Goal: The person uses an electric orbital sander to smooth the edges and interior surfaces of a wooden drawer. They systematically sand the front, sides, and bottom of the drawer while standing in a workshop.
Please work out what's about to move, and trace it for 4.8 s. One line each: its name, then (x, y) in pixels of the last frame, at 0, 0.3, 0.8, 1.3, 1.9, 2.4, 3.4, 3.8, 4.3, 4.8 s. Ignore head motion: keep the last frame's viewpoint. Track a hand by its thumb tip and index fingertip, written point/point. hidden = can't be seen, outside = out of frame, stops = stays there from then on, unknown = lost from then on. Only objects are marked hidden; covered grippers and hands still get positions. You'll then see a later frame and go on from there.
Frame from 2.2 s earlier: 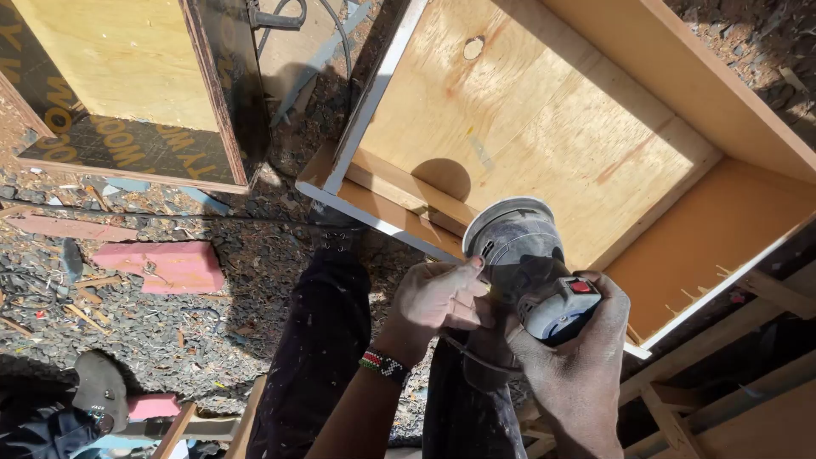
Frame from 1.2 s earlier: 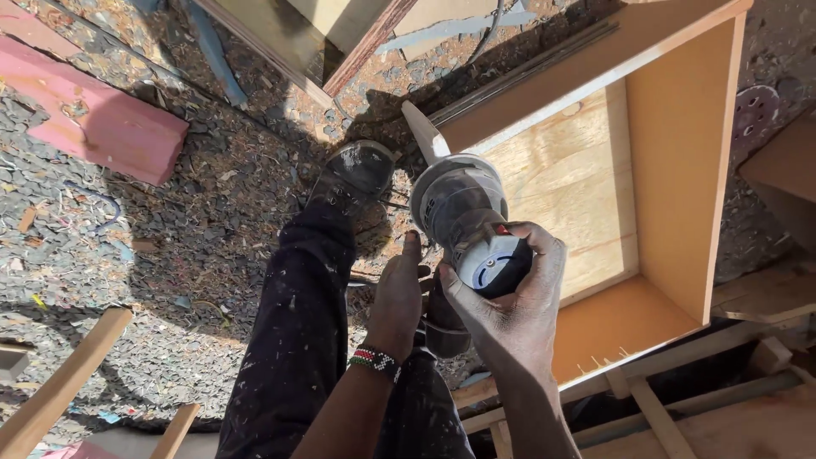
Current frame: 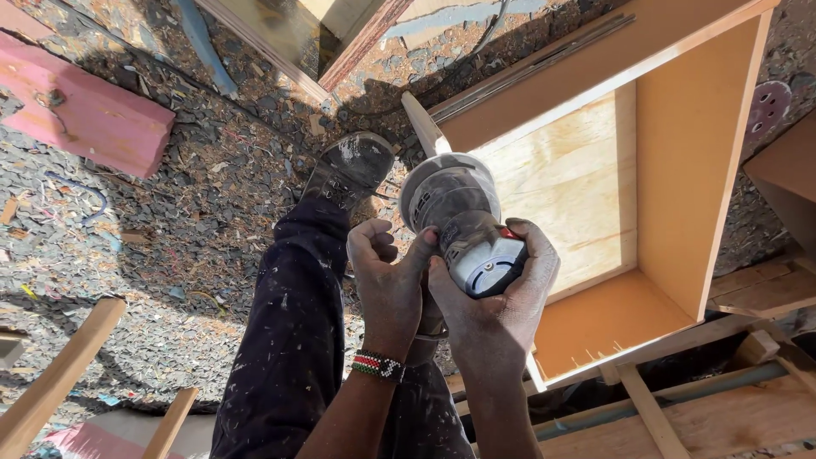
blue and grey corded orbital sander: (465, 229) (465, 244) (454, 223) (463, 218) (738, 95) (561, 162) (807, 35) outside (801, 40) (799, 33)
left hand: (431, 234)/(389, 228) (435, 239)/(416, 286) (422, 216)/(402, 272) (425, 210)/(409, 262) (445, 195)/(458, 222) (486, 200)/(491, 183) (633, 187)/(616, 156) (662, 210)/(658, 167) (621, 158)/(590, 132) (654, 184)/(644, 157)
right hand: (439, 263)/(510, 230) (442, 284)/(510, 246) (432, 269)/(492, 221) (442, 265)/(498, 212) (725, 130)/outside (529, 230)/(581, 156) (776, 78)/outside outside (764, 87)/outside (757, 88)/outside

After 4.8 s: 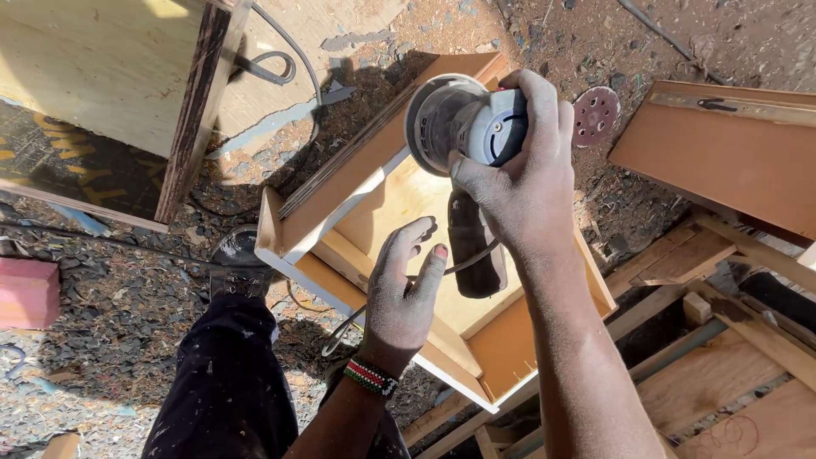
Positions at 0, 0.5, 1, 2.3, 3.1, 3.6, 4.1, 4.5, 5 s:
blue and grey corded orbital sander: (467, 128) (433, 124) (445, 173) (517, 82) (466, 151) (370, 246) (481, 154) (421, 214) (295, 290)
left hand: (438, 250)/(434, 223) (291, 224)/(262, 201) (353, 232)/(353, 214) (342, 223)/(328, 197) (267, 193)/(289, 202) (284, 189)/(300, 211) (288, 191)/(312, 213) (243, 273)/(283, 290) (227, 335)/(257, 332)
right hand: (459, 171)/(503, 87) (435, 175)/(468, 73) (441, 199)/(494, 154) (529, 82)/(578, 73) (506, 164)/(512, 172) (414, 251)/(400, 257) (517, 164)/(496, 169) (463, 222)/(474, 224) (269, 332)/(321, 275)

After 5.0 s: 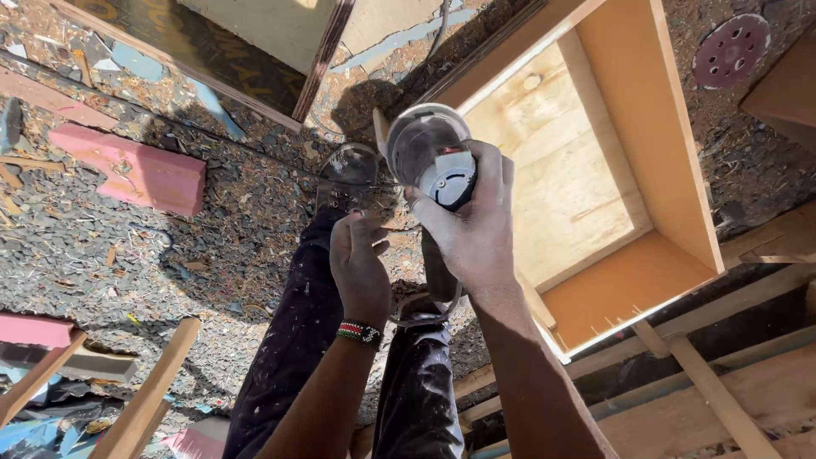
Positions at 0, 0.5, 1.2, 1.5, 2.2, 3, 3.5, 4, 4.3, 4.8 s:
blue and grey corded orbital sander: (436, 159) (433, 208) (510, 235) (467, 189) (481, 253) (452, 238) (563, 342) (560, 313) (563, 302) (542, 282)
left hand: (358, 213)/(378, 220) (463, 233)/(421, 194) (454, 220)/(442, 205) (389, 117)/(380, 126) (420, 143)/(401, 133) (491, 250)/(419, 207) (613, 383)/(555, 321) (626, 345)/(594, 296) (656, 319)/(638, 288) (640, 279)/(550, 262)
right hand: (412, 192)/(458, 150) (432, 226)/(464, 208) (530, 210)/(535, 200) (488, 148)/(492, 148) (471, 254)/(509, 259) (422, 265)/(469, 246) (549, 358)/(577, 347) (574, 289)/(572, 275) (575, 281)/(572, 260) (556, 257)/(560, 243)

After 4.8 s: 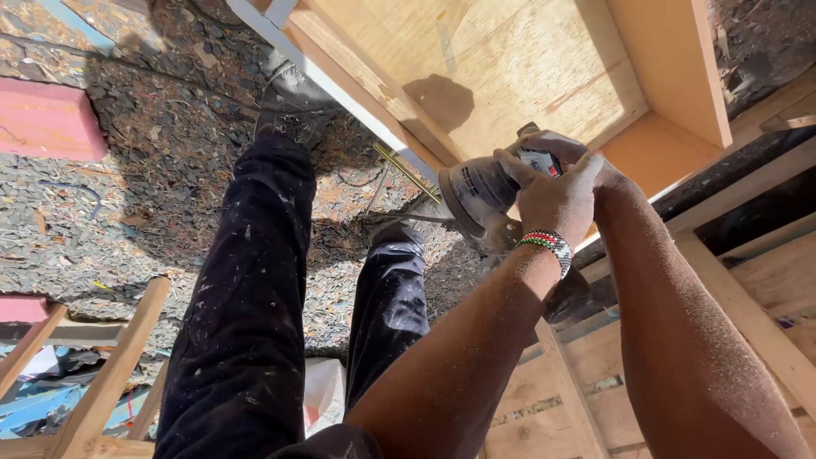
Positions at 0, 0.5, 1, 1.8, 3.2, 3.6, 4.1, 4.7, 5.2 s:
blue and grey corded orbital sander: (495, 185) (481, 175) (458, 159) (549, 257) (565, 303) (564, 295) (475, 225) (251, 68) (380, 137)
left hand: (607, 159)/(506, 161) (596, 158)/(502, 150) (525, 186)/(563, 144) (625, 290)/(557, 242) (590, 337)/(550, 317) (579, 328)/(535, 279) (475, 258)/(439, 211) (207, 109)/(207, 98) (340, 167)/(329, 151)
right hand: (508, 151)/(513, 133) (488, 143)/(500, 132) (425, 119)/(446, 118) (562, 246)/(573, 234) (555, 318)/(576, 319) (563, 312)/(580, 309) (486, 266)/(496, 229) (220, 115)/(241, 67) (376, 176)/(396, 140)

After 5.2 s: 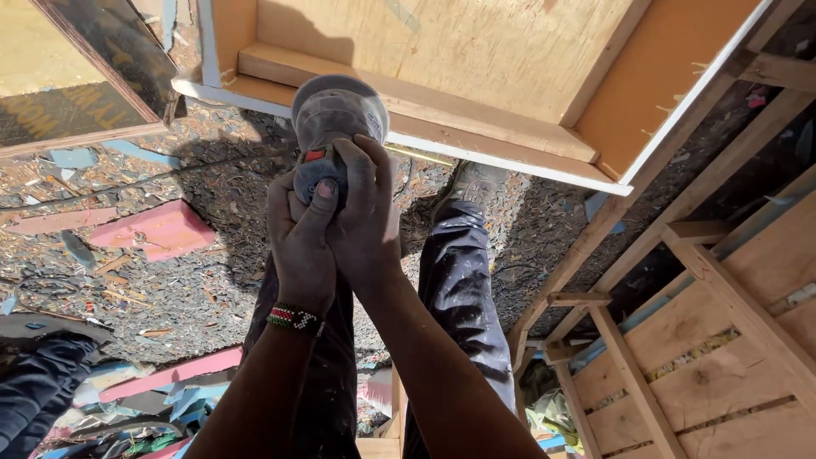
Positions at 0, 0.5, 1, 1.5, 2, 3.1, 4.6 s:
blue and grey corded orbital sander: (331, 143) (570, 195) (667, 222) (554, 213) (315, 167) (403, 137) (546, 194)
left hand: (315, 184)/(308, 174) (567, 223)/(544, 200) (698, 250)/(643, 210) (550, 239)/(521, 204) (320, 202)/(302, 175) (420, 170)/(381, 141) (580, 225)/(526, 192)
right hand: (330, 181)/(338, 140) (591, 228)/(595, 200) (662, 244)/(691, 231) (570, 246)/(581, 219) (312, 214)/(322, 166) (404, 186)/(433, 135) (551, 223)/(565, 199)

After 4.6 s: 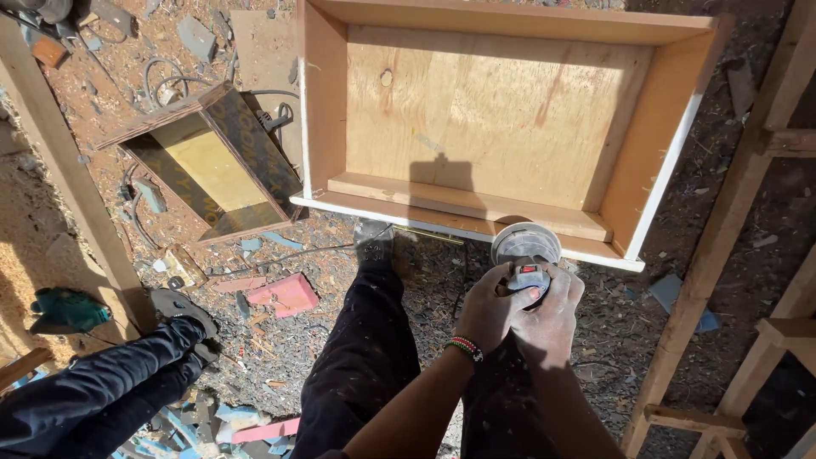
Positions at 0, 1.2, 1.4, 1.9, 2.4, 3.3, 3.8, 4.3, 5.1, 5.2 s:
blue and grey corded orbital sander: (527, 264) (251, 106) (262, 59) (297, 80) (354, 93) (360, 90) (361, 58) (343, 106) (357, 80) (357, 100)
left hand: (550, 289)/(519, 264) (227, 123)/(240, 118) (189, 91)/(211, 89) (215, 47)/(248, 58) (317, 36)/(300, 52) (306, 32)/(308, 45) (307, 35)/(307, 46) (304, 32)/(305, 46) (305, 37)/(306, 50) (305, 41)/(307, 53)
right hand: (531, 288)/(545, 269) (252, 126)/(273, 80) (256, 65)/(274, 20) (302, 83)/(329, 79) (376, 80)/(375, 95) (380, 77)/(379, 100) (378, 41)/(382, 63) (362, 95)/(375, 107) (373, 68)/(382, 85) (376, 90)/(382, 105)

